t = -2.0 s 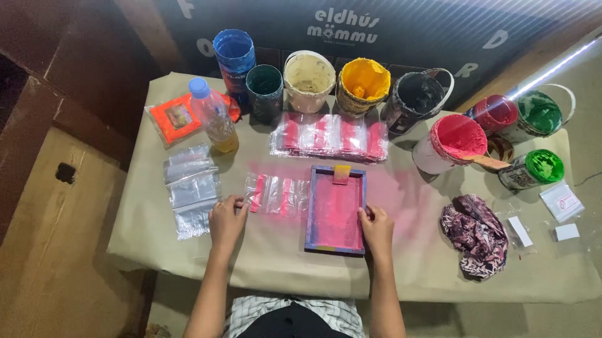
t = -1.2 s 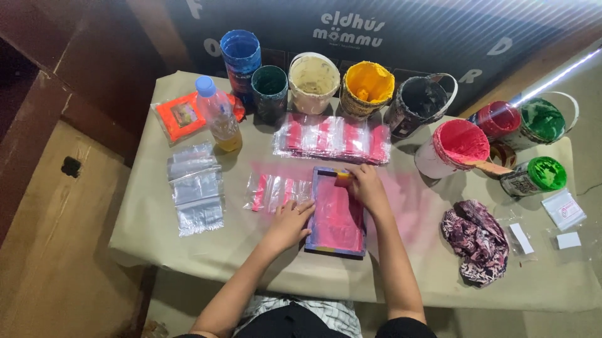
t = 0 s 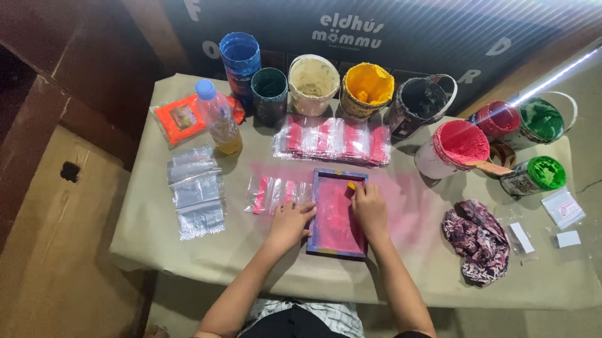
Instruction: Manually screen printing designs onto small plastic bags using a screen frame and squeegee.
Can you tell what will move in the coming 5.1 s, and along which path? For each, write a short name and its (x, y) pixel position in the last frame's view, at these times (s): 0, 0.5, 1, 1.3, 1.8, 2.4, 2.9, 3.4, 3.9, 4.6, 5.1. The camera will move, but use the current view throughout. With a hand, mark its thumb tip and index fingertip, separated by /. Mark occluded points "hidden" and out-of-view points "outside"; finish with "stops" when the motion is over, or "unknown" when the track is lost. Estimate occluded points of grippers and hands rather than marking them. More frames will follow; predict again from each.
small yellow squeegee: (351, 188) (343, 202) (339, 224) (347, 188) (337, 212) (346, 204) (341, 214) (343, 235) (348, 215) (342, 216) (346, 209)
right hand: (358, 195)/(356, 189) (347, 206)/(344, 202) (348, 228)/(345, 225) (352, 191)/(353, 192) (342, 217)/(338, 211) (354, 210)/(353, 208) (348, 215)/(344, 211) (352, 239)/(346, 233) (351, 220)/(353, 217) (351, 222)/(344, 215) (354, 215)/(351, 211)

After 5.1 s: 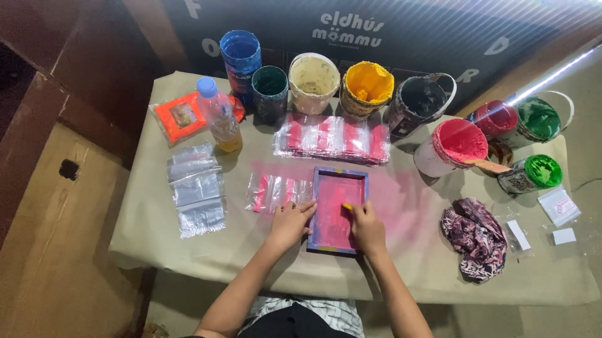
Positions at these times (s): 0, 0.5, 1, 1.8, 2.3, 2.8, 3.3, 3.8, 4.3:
small yellow squeegee: (346, 207) (341, 210) (342, 215) (340, 227) (342, 206) (345, 228) (342, 196) (340, 222) (346, 186)
right hand: (354, 213)/(351, 209) (350, 215)/(343, 208) (351, 219)/(346, 215) (348, 232)/(341, 223) (346, 212)/(343, 205) (354, 234)/(346, 224) (348, 200)/(344, 194) (350, 226)/(341, 220) (348, 189)/(348, 187)

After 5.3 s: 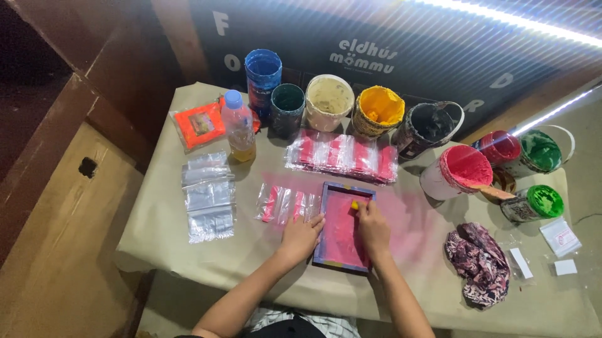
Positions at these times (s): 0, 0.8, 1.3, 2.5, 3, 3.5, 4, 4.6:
small yellow squeegee: (355, 207) (351, 227) (333, 210) (351, 222) (349, 215) (340, 224) (355, 210) (342, 236)
right hand: (362, 213)/(358, 206) (359, 235)/(357, 229) (339, 216)/(336, 210) (356, 230)/(356, 224) (353, 220)/(355, 219) (346, 233)/(345, 224) (362, 221)/(360, 212) (351, 243)/(345, 236)

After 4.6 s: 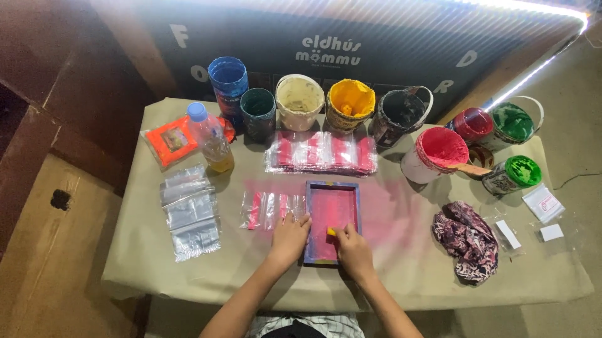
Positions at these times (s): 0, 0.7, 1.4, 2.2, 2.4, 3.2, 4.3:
small yellow squeegee: (331, 233) (327, 209) (332, 200) (327, 223) (334, 203) (327, 229) (330, 222)
right hand: (340, 239)/(334, 232) (333, 214)/(328, 208) (337, 204)/(333, 199) (335, 227)/(334, 221) (338, 207)/(336, 204) (336, 236)/(331, 229) (336, 227)/(331, 223)

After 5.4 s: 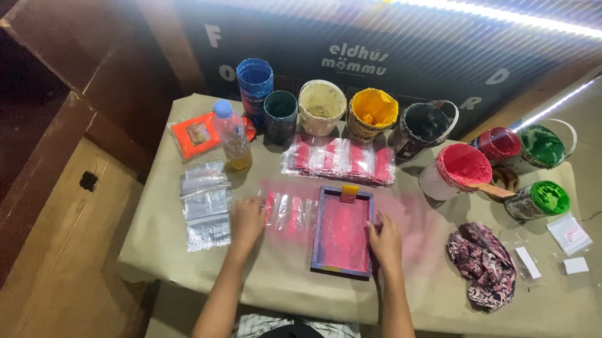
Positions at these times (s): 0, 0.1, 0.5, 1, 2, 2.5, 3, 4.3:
blue screen printing frame with pink mesh: (343, 232) (342, 232) (342, 232) (341, 233) (393, 242) stops
strip of clear plastic bags with pink stripes: (290, 212) (288, 213) (288, 213) (286, 215) (299, 218) (298, 217) (297, 213) (343, 158)
left hand: (266, 209)/(263, 203) (260, 210)/(254, 202) (257, 210)/(253, 208) (252, 208)/(252, 209) (242, 207)/(245, 204) (244, 209)/(245, 199) (244, 203)/(245, 189) (297, 155)/(293, 139)
right hand: (367, 223)/(379, 213) (365, 229)/(373, 222) (365, 231)/(371, 226) (364, 233)/(368, 227) (419, 245)/(424, 236) (378, 221)/(387, 214) (351, 216)/(356, 212) (397, 157)/(400, 153)

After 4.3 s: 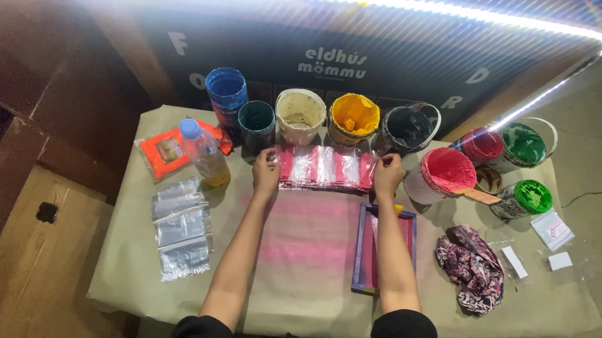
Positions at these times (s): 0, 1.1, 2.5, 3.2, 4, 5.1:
left hand: (278, 165)/(273, 150) (273, 173)/(275, 153) (270, 181)/(280, 164) (276, 164)/(272, 166) (274, 164)/(271, 168) (272, 170)/(270, 174)
right hand: (381, 162)/(385, 158) (369, 173)/(372, 168) (382, 187)/(381, 171) (380, 174)/(380, 169) (378, 176)/(382, 173) (375, 185)/(379, 180)

